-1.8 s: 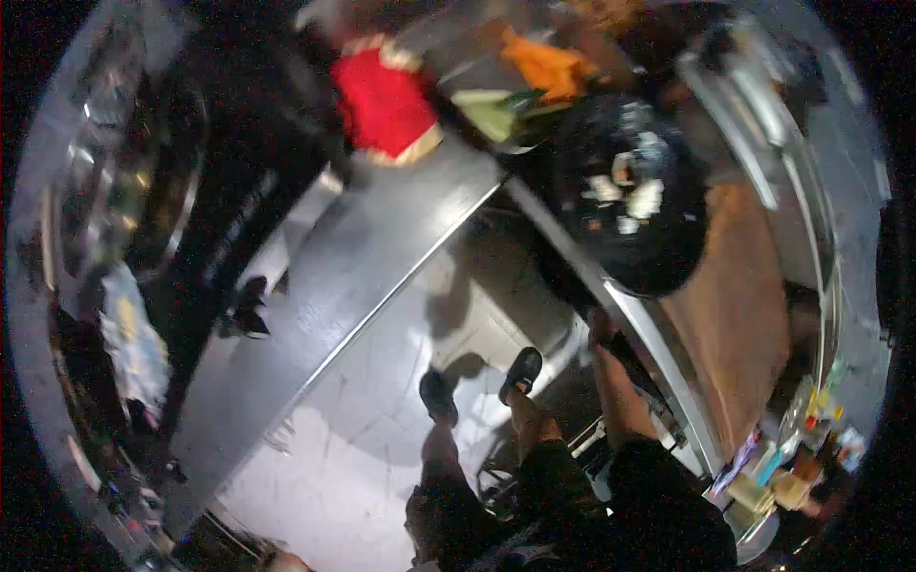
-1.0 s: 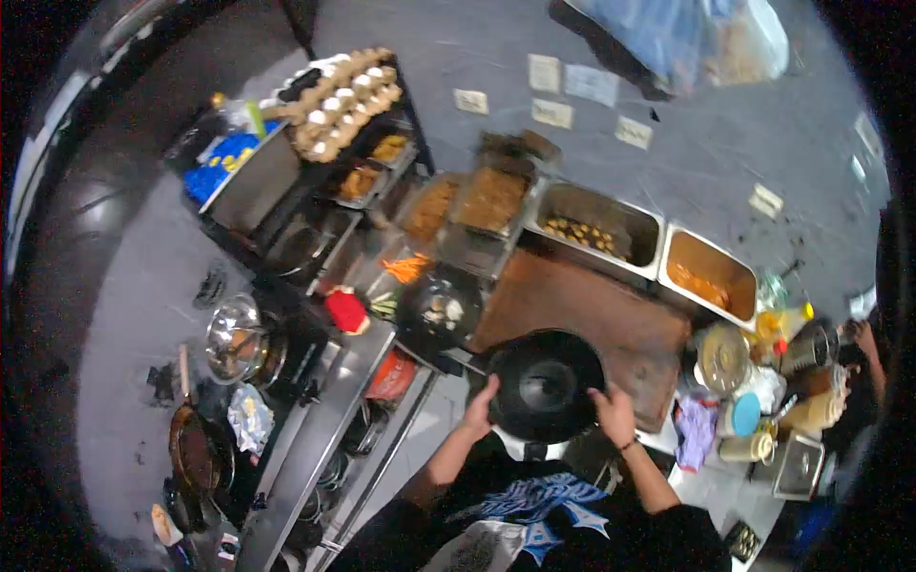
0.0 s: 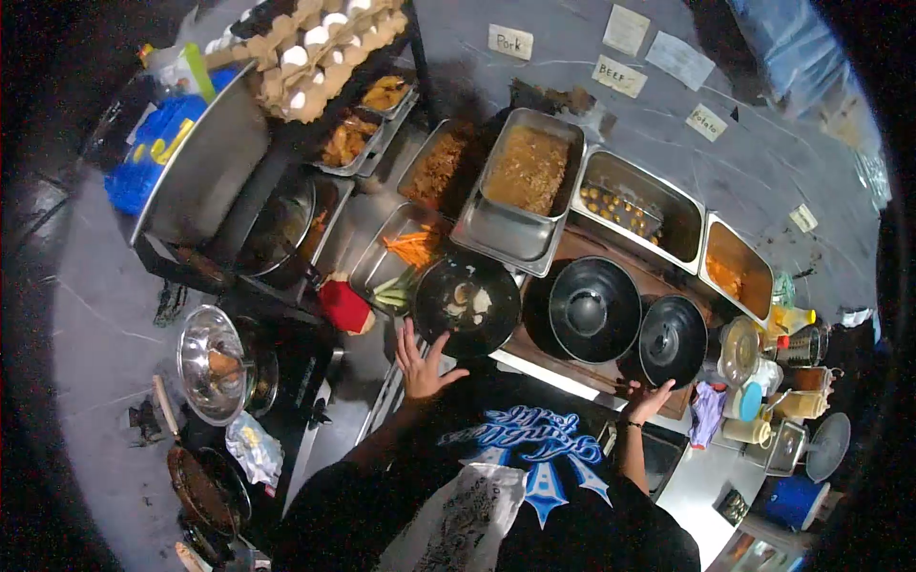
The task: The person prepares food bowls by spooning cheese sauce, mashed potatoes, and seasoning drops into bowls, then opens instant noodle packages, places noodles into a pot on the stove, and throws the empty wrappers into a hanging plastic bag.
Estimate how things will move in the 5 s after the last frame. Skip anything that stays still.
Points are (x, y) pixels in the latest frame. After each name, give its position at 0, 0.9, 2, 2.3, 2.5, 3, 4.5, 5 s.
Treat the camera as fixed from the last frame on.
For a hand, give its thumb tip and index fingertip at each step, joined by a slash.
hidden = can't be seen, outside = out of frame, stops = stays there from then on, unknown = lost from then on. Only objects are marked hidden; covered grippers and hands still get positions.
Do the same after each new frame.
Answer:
black bowl with white food scraps: (467, 303) outside hidden hidden hidden hidden hidden hidden
metal tray of carrot and cucumber sticks: (402, 260) (402, 260) (402, 260) (402, 260) (432, 282) (459, 287) (469, 291) (469, 291)
left hand: (469, 365)/(449, 335) (348, 40)/(316, 38) (423, 183)/(415, 186) (369, 259)/(363, 261) (396, 282)/(391, 282) (447, 319)/(439, 316) (494, 411)/(490, 397) (534, 419)/(537, 399)
right hand: (674, 380)/(661, 376) (627, 428)/(637, 424) (611, 440)/(622, 435) (609, 427)/(620, 423) (611, 423)/(620, 417) (603, 420)/(612, 414) (767, 322)/(779, 303) (775, 311)/(772, 311)

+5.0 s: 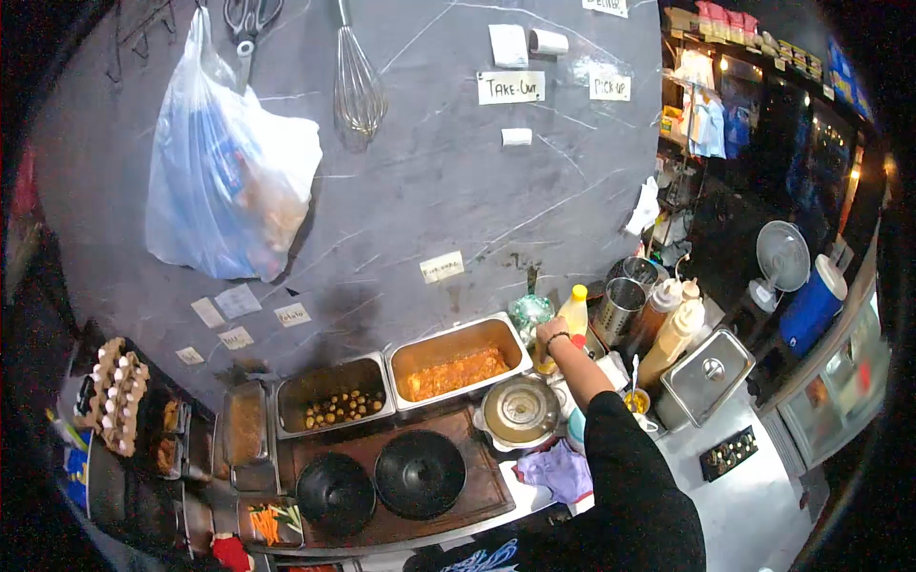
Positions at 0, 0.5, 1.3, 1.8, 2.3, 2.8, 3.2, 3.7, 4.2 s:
jar of cheese sauce: (545, 353) (550, 367) (411, 496) (367, 491) (372, 481) (357, 475) (348, 487) (342, 492) (349, 492)
metal spoon: hidden hidden (410, 485) (378, 494) (399, 491) (439, 466) (433, 473) (432, 466) (413, 471)
left hand: outside/(367, 568) (473, 515)/(451, 483) (424, 503)/(392, 471) (368, 494)/(347, 467) (370, 484)/(354, 458) (362, 492)/(339, 460) (355, 502)/(327, 474) stops
right hand: (544, 334)/(545, 335) (550, 361)/(548, 352) (449, 498)/(442, 491) (408, 509)/(400, 493) (424, 494)/(422, 496) (472, 483)/(472, 481) (473, 489)/(462, 476) (473, 484)/(460, 471) (455, 481)/(455, 479)

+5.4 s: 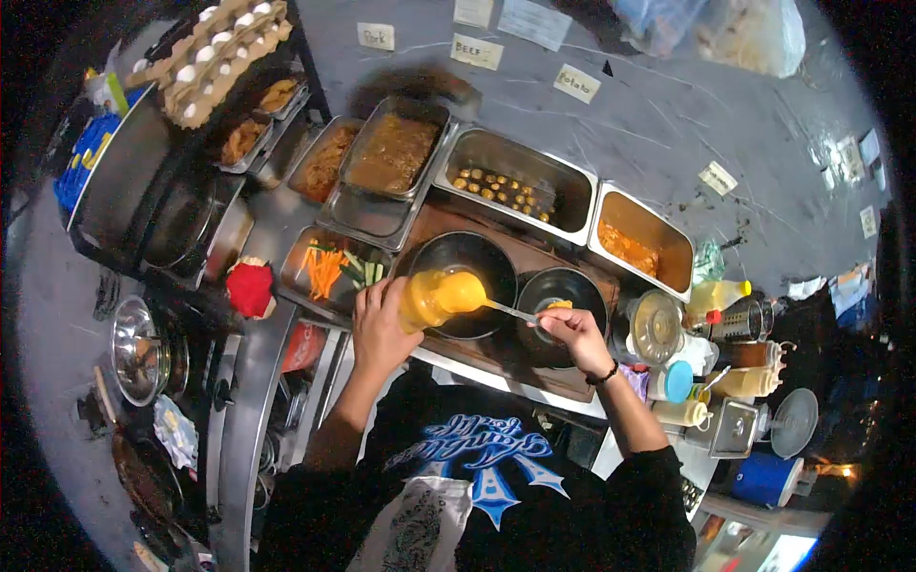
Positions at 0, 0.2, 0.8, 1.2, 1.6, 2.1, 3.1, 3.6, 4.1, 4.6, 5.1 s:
jar of cheese sauce: (426, 300) (411, 294) (402, 287) (397, 283) (392, 287) (389, 292) (391, 299) (395, 296) (457, 297) (587, 325) (750, 305)
metal spoon: (490, 303) (495, 288) (480, 292) (482, 296) (483, 294) (485, 297) (495, 294) (498, 280) (515, 292) (621, 321) (754, 309)
right hand: (545, 320)/(535, 324) (539, 313)/(530, 315) (515, 337)/(507, 315) (512, 347)/(511, 320) (510, 350)/(510, 323) (513, 344)/(511, 319) (518, 341)/(517, 315) (535, 323)/(535, 315) (524, 323)/(532, 303) (578, 355)/(649, 302) (726, 313)/(774, 301)

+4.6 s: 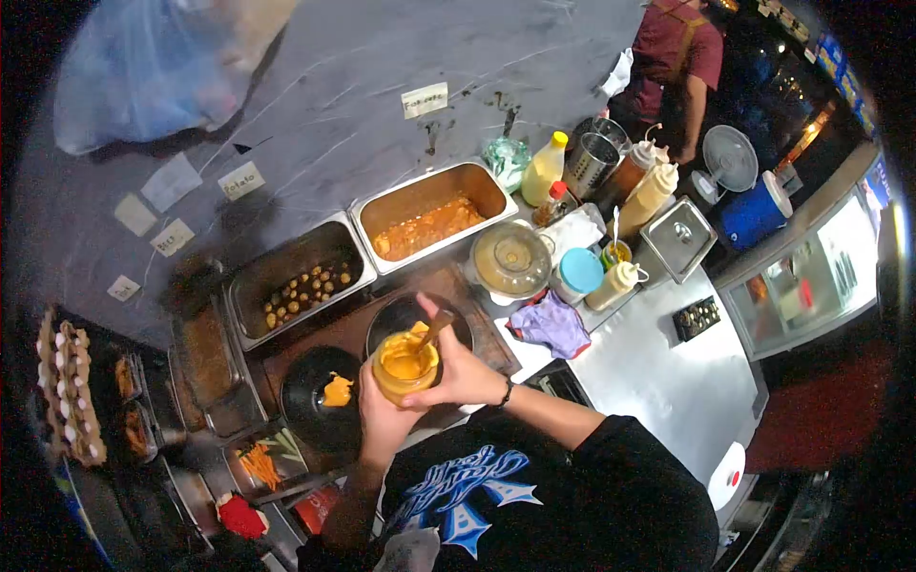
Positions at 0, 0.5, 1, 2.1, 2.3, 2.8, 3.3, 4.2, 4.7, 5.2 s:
jar of cheese sauce: (405, 366) (553, 171) (525, 178) (521, 193) stops
metal spoon: (429, 333) (566, 164) (534, 163) hidden hidden hidden hidden hidden hidden hidden
large mayonnaise bottle: (544, 170) (544, 170) (544, 170) (582, 146) (607, 193) (464, 400) (362, 367) (397, 319) stops
yellow bottle cap: (558, 139) (558, 139) (558, 139) (607, 117) (674, 159) (513, 395) (487, 350) stops
left hand: (437, 392)/(391, 351) (465, 349)/(413, 321) (424, 401)/(386, 391) (500, 374)/(488, 357) (527, 374)/(515, 331) (394, 411)/(421, 392) (348, 383)/(306, 350) (398, 321)/(405, 281) stops
right hand: (412, 403)/(433, 296) (543, 197)/(578, 136) (520, 192)/(547, 150) (592, 118)/(603, 101) (654, 156)/(654, 132) (518, 425)/(500, 408) (493, 364)/(491, 339) (414, 337)/(389, 306) (410, 331)/(391, 306) (409, 331)/(397, 308)

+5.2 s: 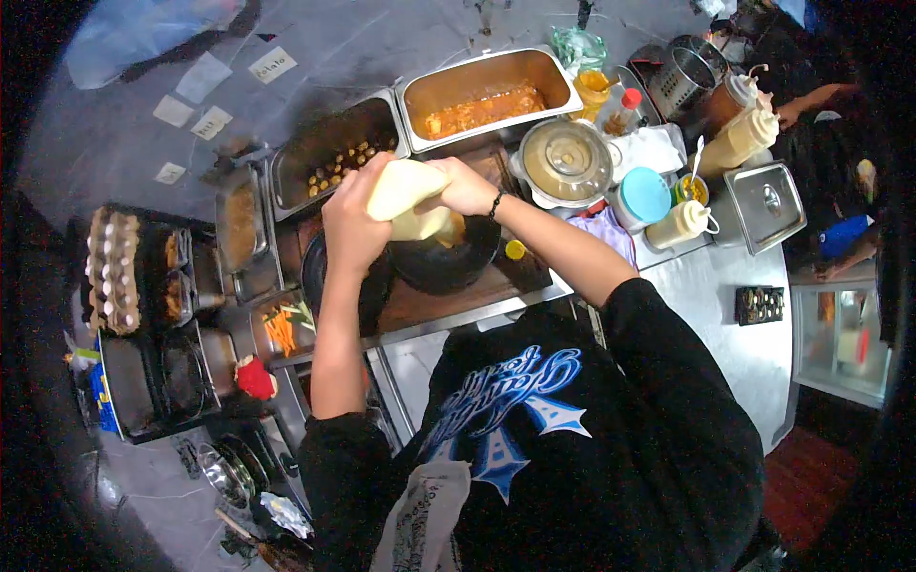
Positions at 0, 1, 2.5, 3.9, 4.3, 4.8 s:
large mayonnaise bottle: (408, 197) (285, 256) (252, 264) (288, 254) (277, 260) (452, 285)
left hand: (387, 196)/(393, 156) (261, 266)/(248, 231) (239, 269)/(225, 236) (259, 264)/(253, 230) (234, 272)/(243, 255) (409, 279)/(449, 278)
right hand: (419, 214)/(411, 188) (314, 271)/(303, 251) (323, 248)/(314, 201) (317, 273)/(310, 252) (366, 306)/(369, 217) (455, 300)/(478, 238)

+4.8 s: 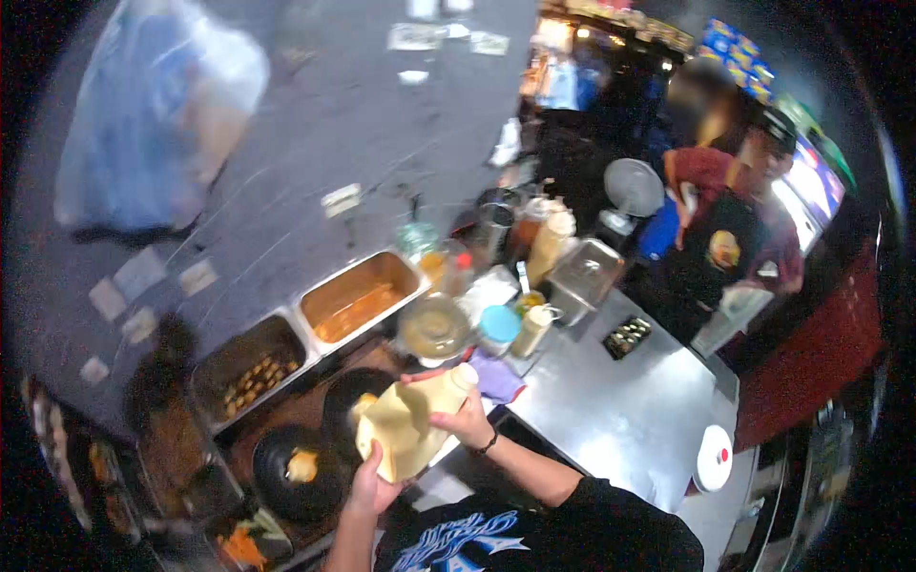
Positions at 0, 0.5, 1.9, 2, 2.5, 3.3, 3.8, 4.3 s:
large mayonnaise bottle: (414, 422) (603, 412) (606, 364) (601, 372) (622, 363) (608, 391) (605, 399) (614, 399)
left hand: (374, 438)/(401, 430) (587, 462)/(563, 400) (591, 398)/(589, 362) (587, 404)/(594, 364) (606, 389)/(618, 386) (599, 424)/(594, 382) (600, 421)/(594, 395) (600, 430)/(606, 380)
right hand: (431, 414)/(424, 376) (621, 392)/(617, 386) (613, 360)/(619, 352) (608, 374)/(610, 362) (635, 349)/(633, 335) (618, 405)/(628, 374) (608, 403)/(621, 382) (611, 414)/(644, 383)

